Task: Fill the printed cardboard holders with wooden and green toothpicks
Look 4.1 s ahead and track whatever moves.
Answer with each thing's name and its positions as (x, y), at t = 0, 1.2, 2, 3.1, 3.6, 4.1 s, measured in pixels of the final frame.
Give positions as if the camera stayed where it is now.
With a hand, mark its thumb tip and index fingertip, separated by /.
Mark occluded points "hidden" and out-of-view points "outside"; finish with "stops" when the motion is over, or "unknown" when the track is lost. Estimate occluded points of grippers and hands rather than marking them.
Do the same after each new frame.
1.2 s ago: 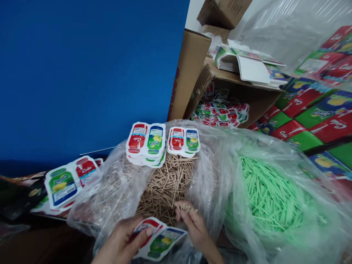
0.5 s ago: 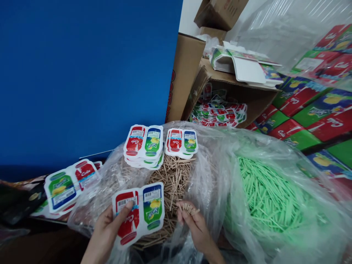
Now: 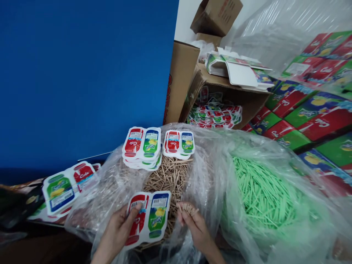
printed Cola and Sprite holder: (147, 218) (155, 250) (159, 249) (151, 220) (154, 223) (162, 225)
bunch of wooden toothpicks: (187, 209) (168, 201) (167, 198) hidden hidden hidden
left hand: (145, 207)/(142, 217) (157, 227)/(157, 229) (159, 227)/(159, 232) (151, 213)/(158, 223) (139, 206)/(150, 208) (162, 214)/(166, 208)
right hand: (184, 210)/(175, 206) (164, 194)/(161, 196) (161, 194)/(155, 197) (164, 224)/(152, 214) (167, 221)/(162, 203) (175, 216)/(175, 203)

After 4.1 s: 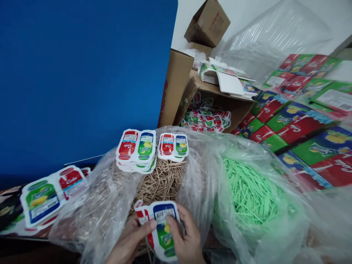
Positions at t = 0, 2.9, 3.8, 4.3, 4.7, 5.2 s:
printed Cola and Sprite holder: (158, 229) (161, 207) (166, 253) (149, 232) (150, 223) (155, 214)
bunch of green toothpicks: hidden (205, 205) (172, 200) (177, 198) (181, 207) (184, 204)
left hand: (158, 217)/(161, 211) (171, 200)/(172, 183) (164, 258)/(164, 262) (155, 222)/(152, 229) (157, 212)/(152, 224) (158, 212)/(153, 224)
right hand: (171, 219)/(171, 206) (205, 198)/(195, 203) (171, 190)/(167, 189) (177, 201)/(168, 201) (181, 207)/(171, 202) (182, 205)/(174, 206)

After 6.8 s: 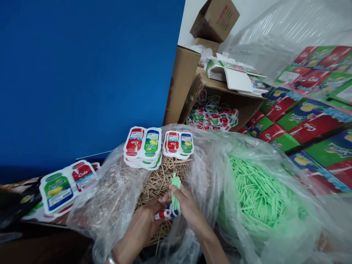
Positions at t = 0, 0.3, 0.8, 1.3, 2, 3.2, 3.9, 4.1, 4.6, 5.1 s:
printed Cola and Sprite holder: (167, 214) (162, 217) (161, 219) (160, 214) (165, 196) (148, 157) (140, 141) (143, 141) stops
printed Cola and Sprite holder: (179, 143) (179, 143) (179, 143) (179, 143) (179, 143) (179, 143) (177, 144) (178, 145) (181, 191) (164, 206)
left hand: (165, 215)/(169, 212) (167, 213)/(167, 213) (166, 215)/(163, 218) (165, 214)/(165, 214) (158, 199)/(160, 186) (135, 151)/(137, 152) (151, 150)/(157, 145) (181, 186)/(187, 186) (167, 180)/(174, 176) (163, 193)/(159, 200)
right hand: (171, 183)/(166, 187) (177, 192)/(168, 197) (177, 198)/(167, 193) (177, 217)/(168, 203) (175, 196)/(172, 192) (151, 156)/(153, 153) (186, 143)/(191, 140) (192, 142)/(193, 140) (199, 191)/(202, 183) (176, 199)/(174, 199)

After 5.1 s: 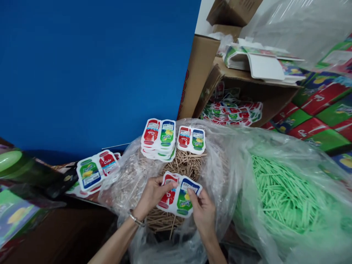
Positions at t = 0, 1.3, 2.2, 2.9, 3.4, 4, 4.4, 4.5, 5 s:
printed Cola and Sprite holder: (178, 195) (170, 189) (141, 215) (186, 223) (165, 229) hidden hidden hidden (187, 260)
bunch of wooden toothpicks: hidden hidden (176, 201) (179, 205) (182, 209) (176, 215) (184, 219) (188, 210) (184, 204)
left hand: (177, 183)/(173, 189) (163, 186)/(164, 186) (146, 185)/(146, 191) (185, 199)/(185, 205) (160, 205)/(164, 213) outside outside outside (184, 256)/(188, 260)
right hand: (190, 189)/(188, 189) (176, 222)/(169, 215) (175, 206)/(169, 208) unknown

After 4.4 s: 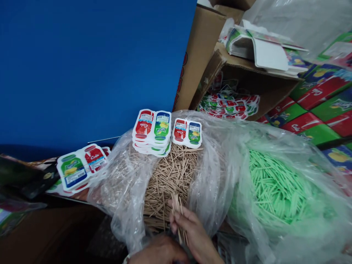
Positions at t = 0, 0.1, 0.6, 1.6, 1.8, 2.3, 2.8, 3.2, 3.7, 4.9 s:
printed Cola and Sprite holder: hidden hidden (181, 257) (156, 218) (143, 193) (157, 193) (155, 193) (154, 196) (154, 202) (141, 205)
bunch of wooden toothpicks: (179, 218) (183, 208) (179, 202) (181, 207) (186, 205) (191, 207) (192, 205) (191, 203) (193, 202) (176, 189)
left hand: outside outside (179, 256)/(182, 259) (145, 201)/(147, 205) (137, 186)/(136, 186) (152, 184)/(152, 185) (153, 187)/(150, 182) (151, 186)/(152, 190) (152, 188)/(149, 198) (139, 192)/(138, 201)
right hand: (173, 210)/(170, 208) (178, 204)/(174, 195) (176, 206)/(168, 205) (173, 213)/(167, 204) (182, 206)/(173, 202) (188, 206)/(179, 201) (190, 206)/(182, 200) (189, 205)/(182, 199) (192, 204)/(184, 198) (177, 187)/(172, 188)

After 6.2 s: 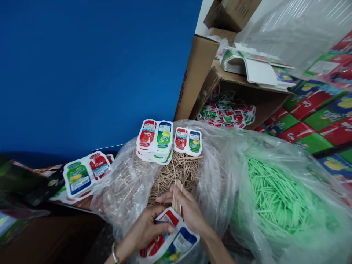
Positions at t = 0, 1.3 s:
printed Cola and Sprite holder: (168, 238) (177, 232)
bunch of wooden toothpicks: (177, 197) (188, 212)
left hand: (176, 227)/(174, 225) (173, 210)/(181, 215)
right hand: (174, 186)/(169, 192) (186, 223)/(187, 186)

